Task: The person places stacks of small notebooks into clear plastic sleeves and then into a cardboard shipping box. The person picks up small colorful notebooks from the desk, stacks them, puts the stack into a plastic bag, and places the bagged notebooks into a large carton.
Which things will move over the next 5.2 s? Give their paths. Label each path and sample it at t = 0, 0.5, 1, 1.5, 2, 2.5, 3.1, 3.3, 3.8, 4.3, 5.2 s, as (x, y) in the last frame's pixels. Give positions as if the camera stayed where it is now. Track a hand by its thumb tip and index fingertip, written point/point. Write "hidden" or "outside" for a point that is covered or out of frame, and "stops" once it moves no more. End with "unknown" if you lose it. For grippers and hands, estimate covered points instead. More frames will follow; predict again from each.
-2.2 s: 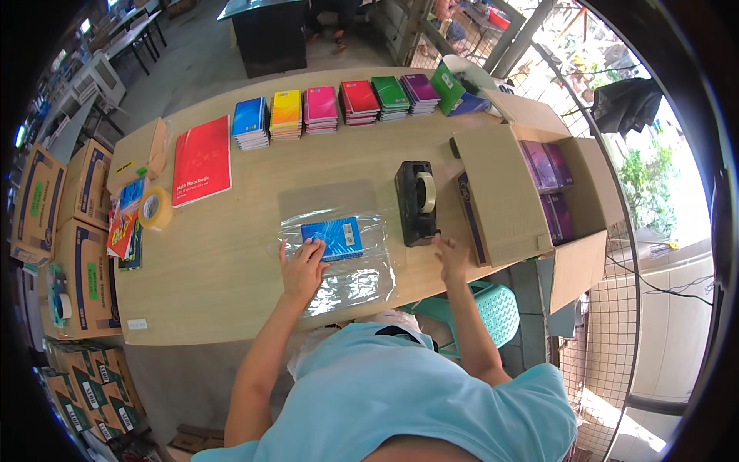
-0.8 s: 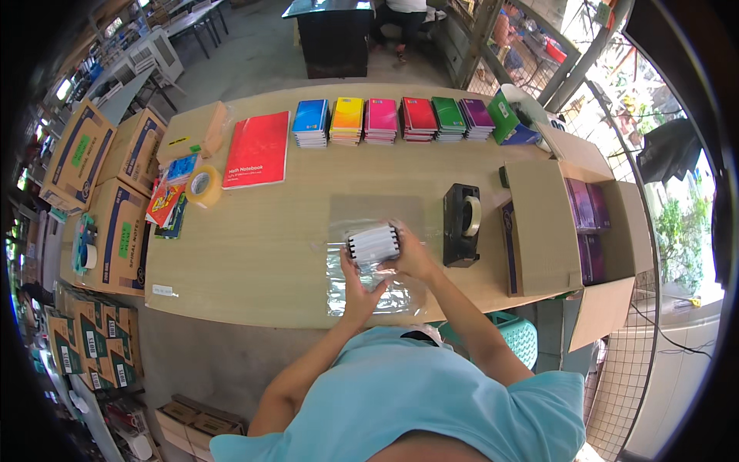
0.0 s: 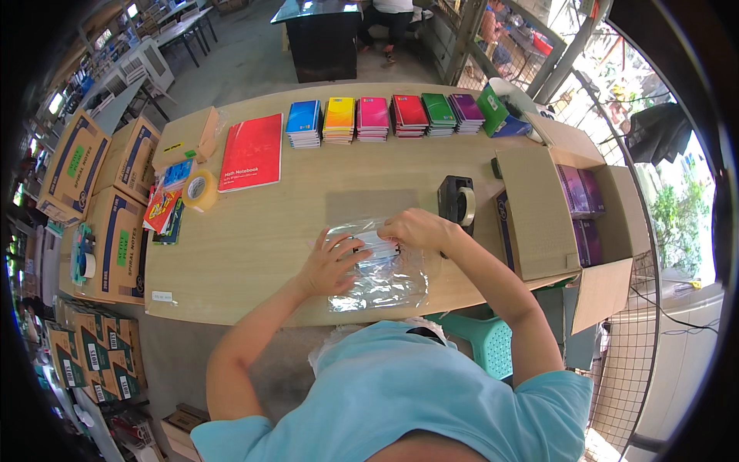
left hand: (351, 277)/(368, 255) (342, 275)/(379, 257) (386, 276)/(379, 249) (380, 254)/(372, 253) (375, 248)/(356, 221) (367, 247)/(369, 229) (376, 249)/(371, 233) (376, 250)/(373, 239) (377, 250)/(375, 247) stops
right hand: (398, 242)/(395, 240) (383, 248)/(374, 237) (377, 249)/(377, 195) (380, 245)/(380, 196) (384, 253)/(391, 208) (384, 247)/(382, 212) (380, 241)/(374, 215) (382, 253)/(375, 243) (477, 235)/(481, 235) (462, 256)/(461, 260) (414, 247)/(411, 254)

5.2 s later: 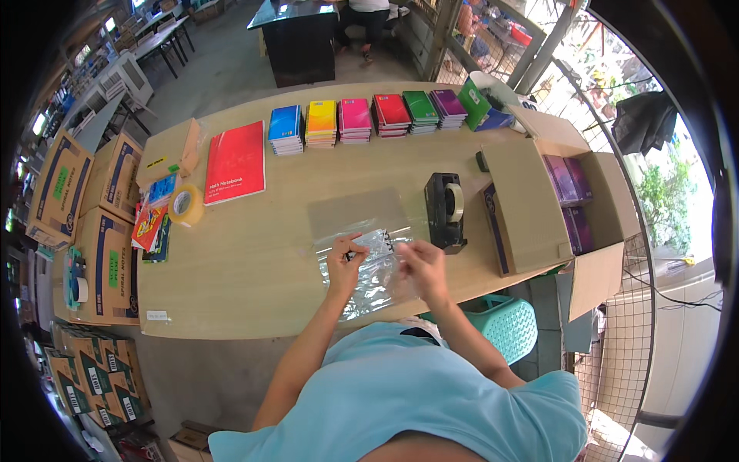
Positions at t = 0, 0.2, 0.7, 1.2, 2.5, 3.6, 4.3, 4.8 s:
left hand: (367, 253)/(363, 251) (367, 254)/(363, 253) (386, 250)/(382, 200) (372, 274)/(357, 234) (373, 279)/(371, 262) (357, 302)/(388, 270) (379, 277)/(374, 264) (381, 260)/(369, 263)
right hand: (405, 247)/(404, 255) (373, 254)/(383, 269) (371, 276)/(382, 282) (389, 277)/(390, 238) (403, 232)/(407, 224) (376, 257)/(366, 251) (374, 257)/(373, 215) (406, 210)/(400, 187)

